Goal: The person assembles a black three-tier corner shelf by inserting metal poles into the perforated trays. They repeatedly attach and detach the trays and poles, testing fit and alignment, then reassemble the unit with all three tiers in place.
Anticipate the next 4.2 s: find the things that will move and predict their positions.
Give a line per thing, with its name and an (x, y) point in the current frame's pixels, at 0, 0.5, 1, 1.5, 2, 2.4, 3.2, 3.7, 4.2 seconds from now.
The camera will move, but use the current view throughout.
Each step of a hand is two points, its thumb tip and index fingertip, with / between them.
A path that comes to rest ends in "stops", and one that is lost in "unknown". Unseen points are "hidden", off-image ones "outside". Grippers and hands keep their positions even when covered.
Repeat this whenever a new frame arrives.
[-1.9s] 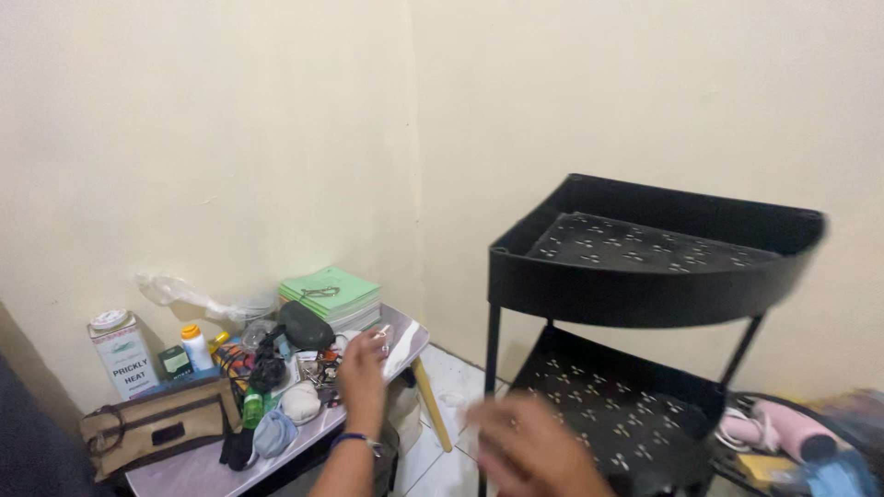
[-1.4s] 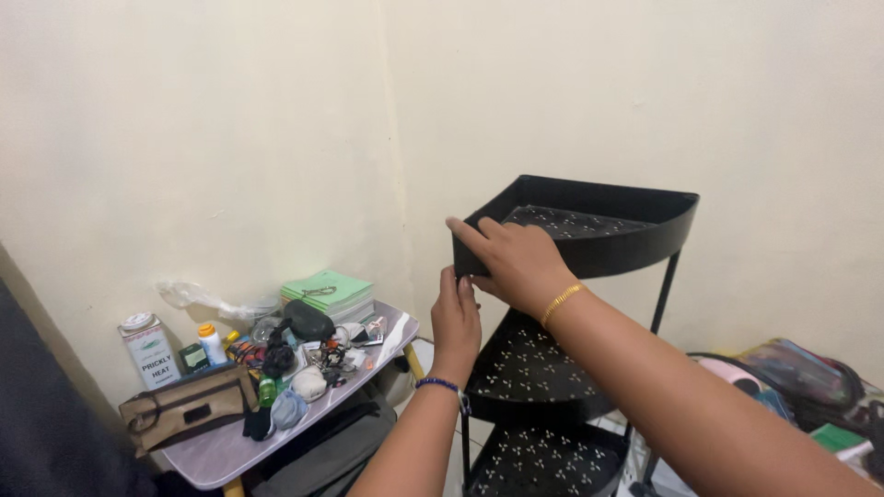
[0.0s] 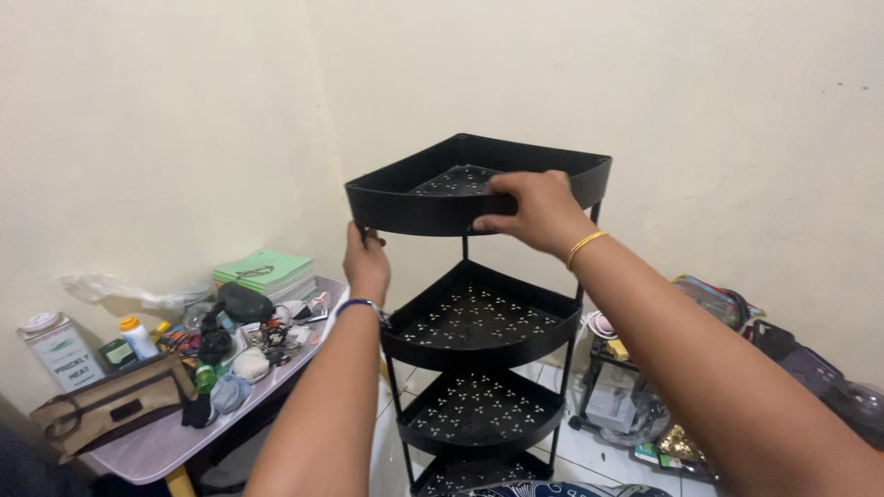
black three-tier corner shelf: (481, 380) (475, 363) (477, 370) (464, 363) (453, 359) (459, 366) (498, 349) (493, 348) (478, 365)
black metal pole: (591, 228) (579, 259) (574, 270) (584, 264) (580, 251) (582, 254) stops
left hand: (370, 231)/(371, 223) (357, 201)/(339, 190) (384, 231)/(346, 211) (573, 341)/(563, 306) (566, 341)/(563, 322) (540, 323)/(533, 301) (389, 321)/(367, 312) (376, 308)/(375, 313) (410, 306)/(392, 295)
right hand: (477, 228)/(492, 190) (597, 198)/(570, 206) (585, 221)/(565, 230) (584, 278)/(570, 301) (577, 269)/(566, 294) (579, 264)/(568, 277) (360, 301)/(367, 310) (361, 297)/(369, 306) (502, 280)/(506, 281)

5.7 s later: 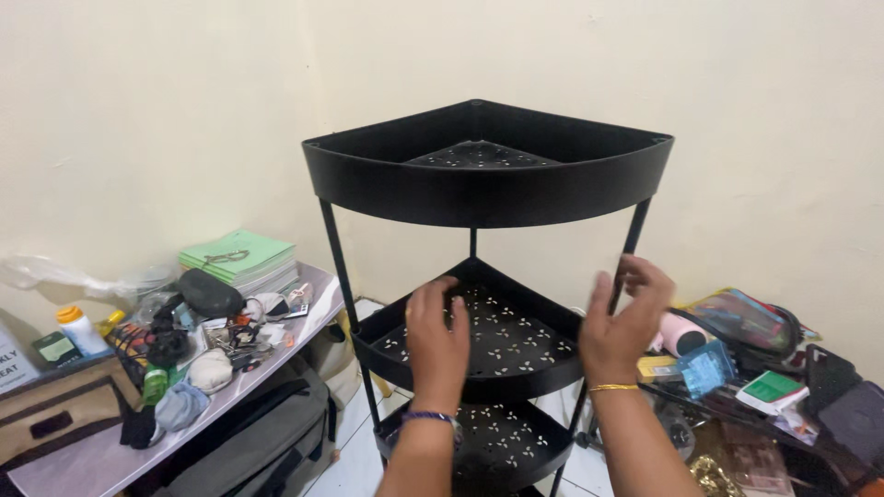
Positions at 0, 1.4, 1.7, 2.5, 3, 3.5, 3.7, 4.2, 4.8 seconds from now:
black perforated corner tray: (483, 166) (483, 166) (483, 166) (483, 166) (483, 166) (483, 166) (483, 166) (462, 157) (463, 163)
black three-tier corner shelf: (483, 387) (493, 380) (491, 380) (499, 364) (500, 367) (475, 397) (475, 400) (467, 397) (459, 395)
black metal pole: (628, 255) (628, 255) (628, 255) (628, 255) (628, 255) (628, 255) (627, 269) (612, 251) (593, 292)
black metal pole: (338, 262) (338, 262) (338, 262) (346, 264) (349, 257) (344, 262) (344, 262) (320, 258) (329, 241)
left hand: (462, 301)/(453, 283) (461, 270)/(467, 266) (464, 264)/(467, 263) (363, 330)/(362, 321) (359, 323)/(367, 321) (353, 332)/(355, 323) (356, 329)/(356, 320) (341, 329)/(343, 320) (408, 353)/(359, 330)
right hand: (600, 270)/(616, 259) (469, 247)/(472, 257) (469, 243)/(478, 255) (339, 316)/(354, 321) (337, 311)/(351, 312) (609, 293)/(636, 286) (604, 313)/(602, 307) (590, 313)/(593, 313) (559, 353)/(569, 345)

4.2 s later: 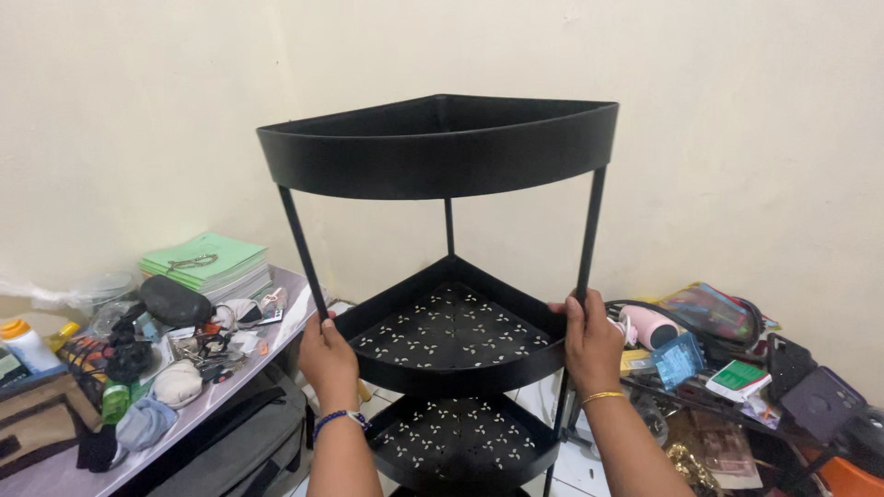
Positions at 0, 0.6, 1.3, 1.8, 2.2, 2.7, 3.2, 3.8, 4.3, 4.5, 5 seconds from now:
black perforated corner tray: (442, 146) (443, 151) (399, 183) (398, 177) (398, 177) (398, 177) (398, 177) (389, 157) (397, 155) (400, 146) (402, 145)
black three-tier corner shelf: (453, 387) (445, 387) (424, 382) (432, 362) (430, 361) (431, 359) (428, 358) (423, 347) (437, 366) (434, 379) (436, 377)
black metal pole: (590, 237) (571, 275) (458, 343) (433, 315) (433, 315) (433, 315) (433, 315) (433, 315) (433, 315) (433, 315) (452, 306)
black metal pole: (303, 253) (312, 234) (359, 263) hidden hidden hidden hidden hidden (365, 239) (365, 239) (364, 232)
black metal pole: (449, 226) (468, 235) (493, 229) (493, 225) (494, 221) (502, 219) (498, 219) (502, 204) (505, 208) stops
left hand: (326, 324)/(327, 315) (394, 346)/(343, 325) (432, 299)/(420, 281) (492, 317)/(482, 281) (490, 320)/(482, 280) (493, 325)/(487, 278) (495, 326)/(483, 288) (502, 327)/(494, 283) (463, 297)/(457, 279) (359, 312)/(361, 297) (405, 375)/(380, 336)
right hand: (570, 300)/(573, 300) (541, 339)/(551, 331) (519, 283)/(519, 277) (490, 265)/(486, 271) (491, 262)/(493, 266) (491, 240)/(491, 258) (483, 228)/(489, 266) (480, 218)/(503, 244) (488, 231)/(490, 237) (529, 245)/(512, 245) (442, 344)/(444, 373)

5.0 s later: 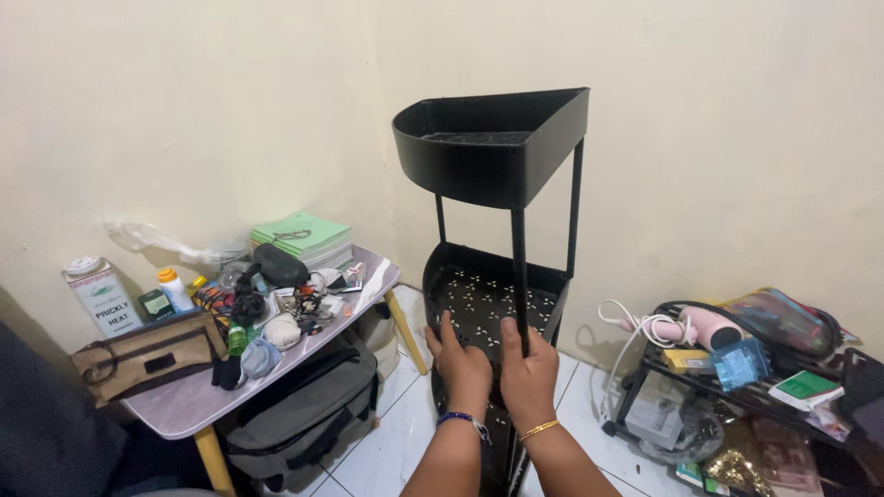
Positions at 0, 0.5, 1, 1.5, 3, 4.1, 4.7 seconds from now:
black perforated corner tray: (486, 144) (537, 144) (527, 142) (527, 142) (527, 142) (507, 130) (516, 105)
black three-tier corner shelf: (495, 352) (507, 366) (512, 367) (546, 352) (533, 323) stops
black metal pole: (521, 287) (647, 278) (660, 277) (660, 277) (660, 277) (660, 277) (604, 206)
black metal pole: (441, 218) (416, 217) (408, 226) (411, 223) (408, 224) (408, 223) (425, 188)
black metal pole: (575, 207) (561, 233) (544, 235) (544, 235) (544, 235) (544, 235) (486, 172)
left hand: (465, 348)/(445, 312) (567, 361)/(503, 334) (433, 286)/(386, 271) (437, 287)/(428, 285) stops
right hand: (506, 321)/(504, 347) (629, 307)/(616, 323) (551, 278)/(570, 265) (398, 229)/(402, 262) (386, 240)/(408, 259) (392, 228)/(402, 263) (397, 184)/(416, 215)

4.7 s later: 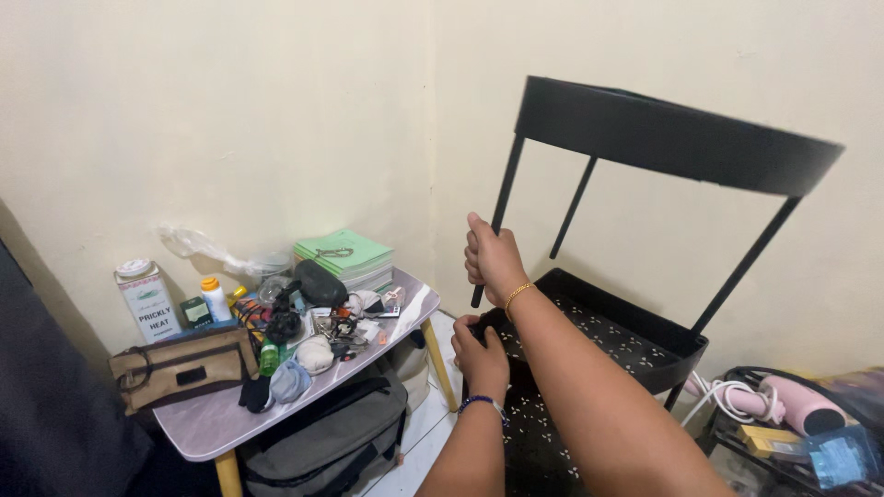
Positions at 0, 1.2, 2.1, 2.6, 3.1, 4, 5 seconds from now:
black perforated corner tray: (671, 135) outside outside hidden hidden (727, 314) (637, 400)
black three-tier corner shelf: (594, 380) (631, 489) (631, 489) (631, 489) (582, 435) (557, 359) (606, 379)
black metal pole: (746, 265) outside outside outside outside (644, 168) (734, 343)
black metal pole: (499, 218) (589, 357) (616, 370) (602, 395) (577, 439) (505, 410) outside
black metal pole: (573, 207) (663, 300) (705, 311) (702, 354) (640, 318) (529, 286) (598, 426)
left hand: (491, 330)/(474, 320) (612, 267)/(559, 252) (621, 283)/(572, 273) (637, 315)/(581, 295) (515, 292)/(464, 278) (396, 346)/(366, 340) (450, 403)/(443, 400)
right hand: (471, 211)/(488, 247) (587, 397)/(612, 400) (618, 390)/(612, 394) (594, 424)/(589, 417) (682, 354)/(676, 361) (601, 295)/(584, 306) (654, 283)/(685, 254)

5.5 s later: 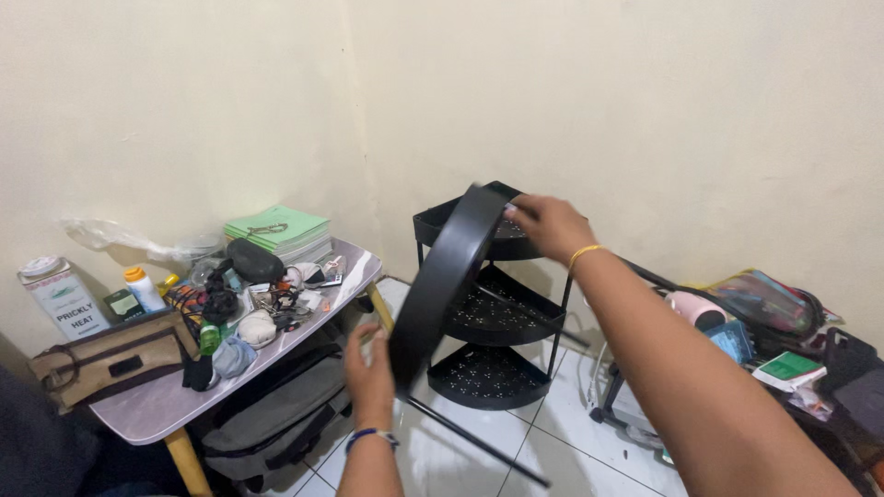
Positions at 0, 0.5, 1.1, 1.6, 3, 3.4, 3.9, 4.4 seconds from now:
black perforated corner tray: (445, 287) (453, 336) (439, 333) (431, 326) (420, 340) (450, 375) (437, 361) (427, 342)
black metal pole: (608, 257) (573, 297) (558, 307) (536, 310) (579, 316) (571, 325) (561, 338) (549, 352)
black metal pole: (478, 442) (520, 458) (497, 445) (473, 446) (483, 440) (499, 403) (517, 364) (531, 331)
black metal pole: (535, 316) hidden hidden (508, 331) (540, 306) hidden hidden hidden
left hand: (383, 329)/(373, 322) (472, 316)/(439, 290) (457, 323)/(423, 285) (452, 326)/(422, 284) (401, 318)/(368, 283) (447, 346)/(399, 296) (455, 339)/(427, 301) (450, 331)/(421, 288)
right hand: (506, 212)/(512, 204) (475, 288)/(481, 282) (467, 298)/(471, 287) (463, 290)/(464, 294) (490, 304)/(501, 305) (470, 325)/(476, 322) (451, 327)/(460, 339) (461, 332)/(466, 321)

